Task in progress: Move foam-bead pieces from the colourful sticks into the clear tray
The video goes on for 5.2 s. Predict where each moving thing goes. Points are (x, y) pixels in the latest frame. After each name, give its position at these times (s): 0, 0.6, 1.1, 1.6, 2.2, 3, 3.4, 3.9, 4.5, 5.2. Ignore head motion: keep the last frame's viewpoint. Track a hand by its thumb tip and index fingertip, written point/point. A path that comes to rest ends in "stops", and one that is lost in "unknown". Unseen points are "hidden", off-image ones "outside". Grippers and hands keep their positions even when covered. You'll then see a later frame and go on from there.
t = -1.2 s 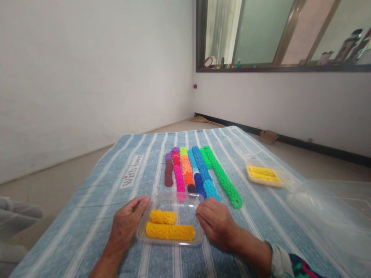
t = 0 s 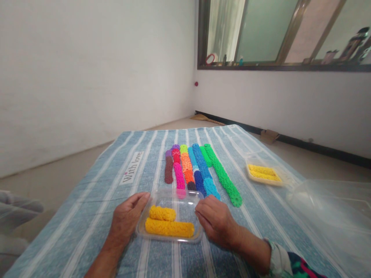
clear plastic tray: (171, 215) (171, 216) (170, 216) (170, 217) (168, 219) (164, 222) (164, 223) (165, 225) stops
right hand: (200, 213)/(196, 220) (200, 213)/(196, 221) (200, 214)/(197, 222) (199, 215)/(196, 223) (198, 219)/(194, 229) (195, 225)/(193, 235) (195, 226)/(191, 234) stops

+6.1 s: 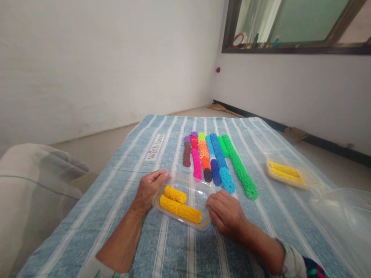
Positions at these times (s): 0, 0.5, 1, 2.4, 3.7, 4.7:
right hand: (210, 207)/(205, 211) (210, 205)/(205, 211) (209, 207)/(204, 215) (209, 180)/(207, 169) (208, 182)/(207, 173) (209, 186)/(205, 165)

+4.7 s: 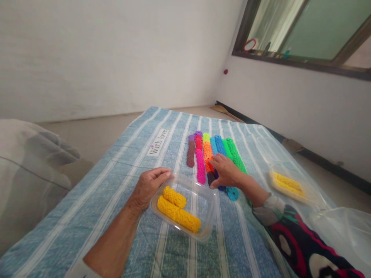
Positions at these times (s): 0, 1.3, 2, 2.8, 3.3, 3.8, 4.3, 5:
black foam-bead piece: (212, 178) (212, 179) (212, 179) (212, 181) (212, 181) (221, 188) (221, 203) hidden
left hand: (172, 174)/(172, 175) (173, 174)/(173, 176) (172, 174)/(173, 176) (172, 174)/(173, 176) (172, 174)/(173, 176) (172, 174)/(173, 175) (190, 161)/(190, 164) (208, 170)/(209, 161)
right hand: (211, 189)/(209, 167) (210, 187)/(209, 175) (210, 186)/(211, 176) (211, 182)/(211, 181) (211, 183)/(210, 183) (219, 190)/(217, 189) (220, 203)/(220, 208) (218, 202)/(219, 207)

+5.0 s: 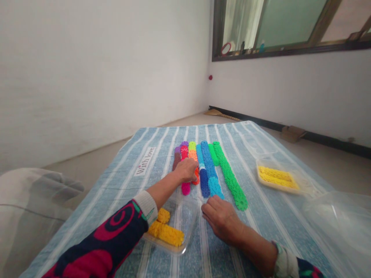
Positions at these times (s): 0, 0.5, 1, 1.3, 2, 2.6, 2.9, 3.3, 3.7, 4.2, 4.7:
black foam-bead piece: hidden hidden hidden hidden hidden hidden hidden hidden (212, 210) (189, 221) (189, 231)
orange foam-bead piece: (197, 177) (197, 176) (197, 177) (197, 177) (195, 175) (180, 219) (181, 219) (181, 221) (181, 222) (177, 225) (170, 221)
left hand: (195, 180)/(197, 170) (195, 181)/(195, 172) (195, 180)/(196, 173) (195, 181)/(197, 176) (193, 179)/(197, 173) (178, 220)/(182, 215) (178, 221)/(181, 217) (180, 218)/(177, 223) (182, 219)/(176, 224) (162, 219)/(161, 221) (158, 220)/(161, 222)
right hand: (205, 212)/(206, 217) (205, 212)/(206, 217) (205, 212)/(206, 217) (205, 212)/(206, 217) (205, 212)/(207, 218) (207, 213)/(208, 218) (208, 213)/(209, 218) (208, 213)/(209, 218) (210, 210)/(210, 211) (190, 219)/(190, 224) (192, 224)/(188, 233)

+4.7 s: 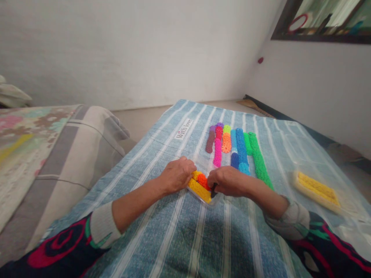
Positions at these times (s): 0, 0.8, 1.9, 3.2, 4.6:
clear plastic tray: (203, 182) (203, 182) (203, 182) (195, 176) (195, 175)
black foam-bead piece: (213, 191) (211, 194) hidden hidden (210, 183)
left hand: (191, 173)/(192, 176) (193, 172)/(194, 176) (184, 158)/(188, 159) (185, 156)/(185, 157) (187, 160)/(181, 164)
right hand: (217, 188)/(213, 192) (212, 191)/(210, 189) (204, 193)/(207, 193) (207, 187)/(204, 187) (231, 194)/(227, 199)

